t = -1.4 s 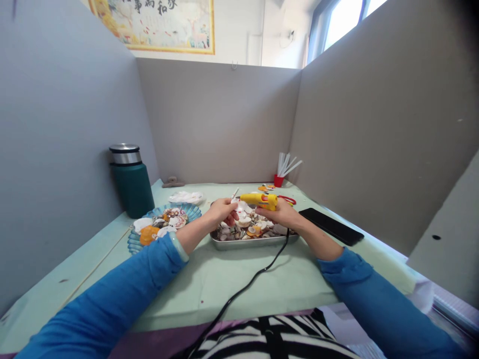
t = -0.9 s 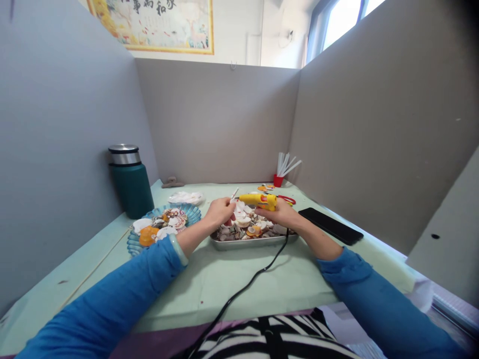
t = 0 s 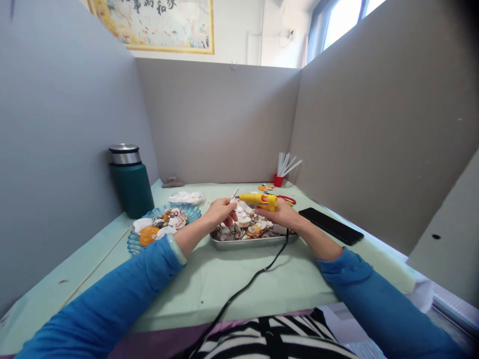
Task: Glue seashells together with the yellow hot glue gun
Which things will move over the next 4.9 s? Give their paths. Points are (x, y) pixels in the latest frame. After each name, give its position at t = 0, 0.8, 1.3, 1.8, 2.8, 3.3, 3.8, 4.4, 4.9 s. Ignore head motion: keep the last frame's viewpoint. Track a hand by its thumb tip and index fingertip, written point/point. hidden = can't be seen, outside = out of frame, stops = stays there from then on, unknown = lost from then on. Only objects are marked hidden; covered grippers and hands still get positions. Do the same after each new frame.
left hand: (237, 207)/(236, 211) (241, 200)/(238, 208) (238, 198)/(239, 207) (236, 198)/(236, 207) (236, 197)/(236, 208) (235, 198)/(236, 207) stops

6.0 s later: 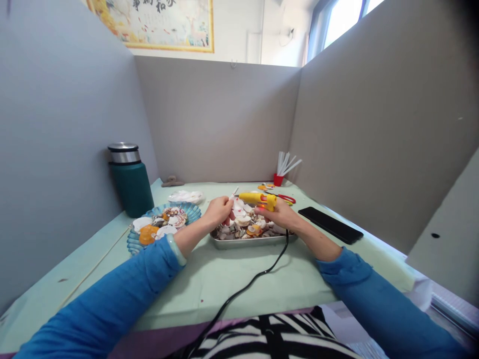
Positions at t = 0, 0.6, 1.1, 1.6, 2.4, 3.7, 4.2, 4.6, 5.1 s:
yellow hot glue gun: (264, 199) (265, 200) (265, 200) (264, 200) (264, 200) (265, 199) (267, 196) (259, 217) (258, 218)
white seashell piece with red marks: (234, 201) (234, 202) (234, 202) (234, 202) (234, 202) (233, 199) (231, 197) (229, 195) (227, 194)
left hand: (233, 202)/(232, 210) (233, 203)/(232, 211) (233, 202)/(232, 211) (233, 203)/(233, 211) (234, 203)/(233, 212) (229, 200)/(229, 208) (226, 199)/(227, 205) stops
right hand: (255, 210)/(258, 213) (256, 210)/(259, 212) (256, 210)/(260, 212) (256, 210)/(260, 212) (256, 210)/(257, 210) (256, 209)/(259, 209) (257, 206)/(262, 207) (261, 222)/(265, 213) (244, 216)/(240, 216)

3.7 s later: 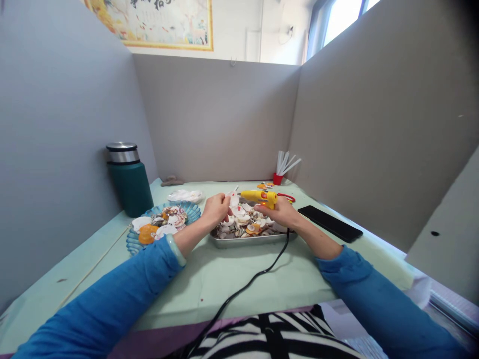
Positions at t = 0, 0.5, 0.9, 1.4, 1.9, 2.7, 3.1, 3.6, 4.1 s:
yellow hot glue gun: (265, 197) (266, 195) (259, 216) stops
left hand: (229, 199)/(228, 207) (226, 198)/(227, 204) (226, 196)/(226, 203) (224, 195)/(225, 201) (233, 197)/(234, 202) (236, 199)/(237, 206) stops
right hand: (256, 208)/(258, 208) (257, 205)/(262, 206) (261, 221)/(265, 212) (244, 215)/(240, 215) (256, 187)/(251, 187) (246, 195)/(248, 195) (247, 195)/(250, 196) stops

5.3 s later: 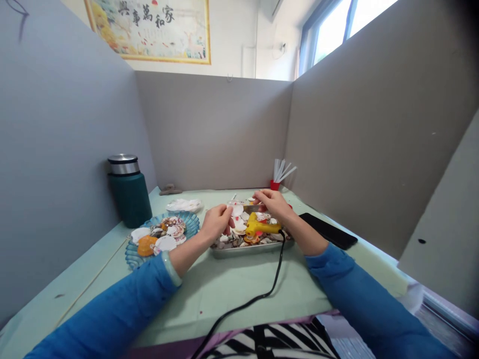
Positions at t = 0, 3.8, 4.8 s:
white seashell piece with red marks: (236, 208) (229, 218) (259, 200)
clear jar with black lid: hidden (390, 155) (309, 189)
left hand: (233, 208)/(231, 219) (224, 218)/(220, 232) (255, 199)/(251, 211)
right hand: (256, 192)/(254, 199) (433, 167)/(414, 157) (324, 181)/(324, 174)

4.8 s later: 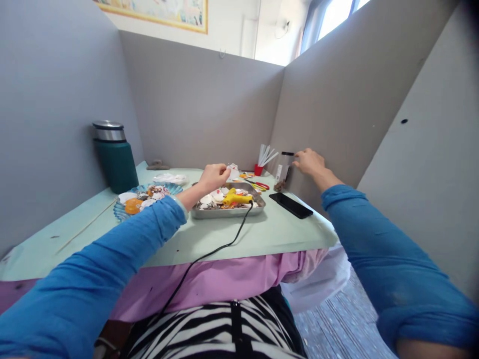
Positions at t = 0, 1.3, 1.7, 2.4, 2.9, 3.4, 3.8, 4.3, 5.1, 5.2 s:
yellow hot glue gun: (235, 198) (235, 198) (235, 198) (235, 198) (235, 198) (233, 197) (233, 200) (243, 173) (227, 186) (227, 186)
white seashell piece with red marks: (233, 172) (225, 159) (227, 163) (214, 155) (233, 157) (233, 159) (211, 162) (210, 171) stops
left hand: (230, 171)/(225, 180) (225, 159)/(223, 163) (227, 161)/(225, 166) (213, 154)/(213, 159) (232, 159)/(233, 160) (234, 161)/(232, 162) (214, 161)/(211, 166) (211, 169)/(210, 175) (214, 170)/(213, 178) (214, 170)/(214, 178)
right hand: (292, 163)/(295, 157) (230, 164)/(230, 164) (228, 163)/(231, 164) (220, 151)/(220, 158) (238, 174)/(240, 182) (236, 192)/(240, 190) (242, 198)/(234, 190) (243, 168)/(237, 172) (228, 183)/(223, 181) (230, 186)/(223, 181)

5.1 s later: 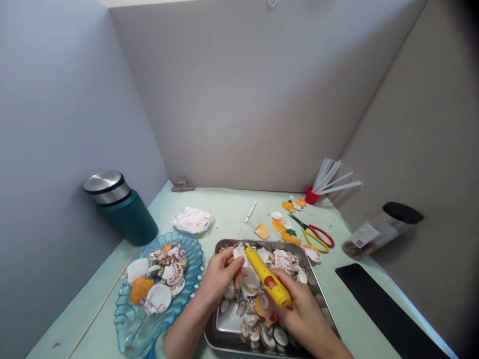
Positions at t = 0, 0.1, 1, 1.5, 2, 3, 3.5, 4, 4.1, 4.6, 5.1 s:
yellow hot glue gun: (269, 282) (268, 282) (262, 283) (267, 288) (265, 283) (269, 280) (269, 300) stops
white seashell piece with red marks: (241, 257) (242, 259) (242, 257) (241, 256) (243, 260) (240, 252) (241, 253) (252, 265) (250, 266) (250, 270) (251, 271)
left hand: (247, 257)/(245, 264) (247, 259)/(246, 267) (244, 254)/(244, 268) (240, 255)/(242, 265) (244, 256)/(248, 263) (237, 251)/(239, 262) (236, 251)/(240, 264) (246, 260)/(251, 268) (247, 261)/(253, 262) (248, 262)/(252, 274) (250, 265)/(253, 280)
right hand: (271, 296)/(262, 278) (275, 300)/(261, 278) (276, 296)/(259, 270) (273, 300)/(260, 277) (280, 300)/(261, 275) (283, 294)/(266, 270) (285, 311)/(282, 284) (266, 260)/(266, 274) (264, 262)/(266, 277) (262, 267)/(268, 284) (262, 269)/(274, 289)

